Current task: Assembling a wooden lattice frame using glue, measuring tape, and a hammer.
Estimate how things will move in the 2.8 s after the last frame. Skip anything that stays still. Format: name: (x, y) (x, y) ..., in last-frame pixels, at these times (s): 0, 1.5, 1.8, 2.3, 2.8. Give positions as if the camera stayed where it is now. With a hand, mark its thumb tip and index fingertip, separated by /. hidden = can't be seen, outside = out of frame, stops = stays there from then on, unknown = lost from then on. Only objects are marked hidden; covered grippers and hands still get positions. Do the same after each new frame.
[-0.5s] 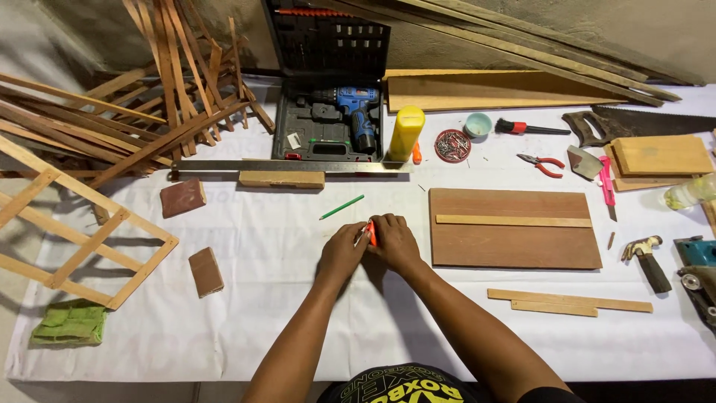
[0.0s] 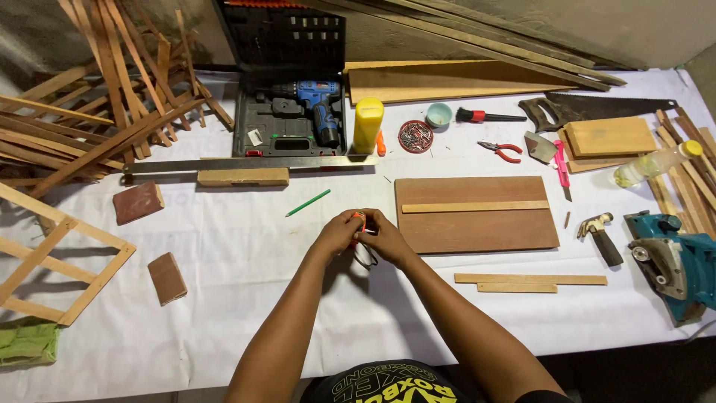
orange tape measure: (359, 223) (457, 211) stops
left hand: (362, 219)/(365, 215) (453, 210)/(441, 212) stops
right hand: (357, 235)/(364, 214) (557, 210)/(560, 213) (554, 213)/(563, 208) (514, 210)/(513, 203) (510, 210)/(508, 206)

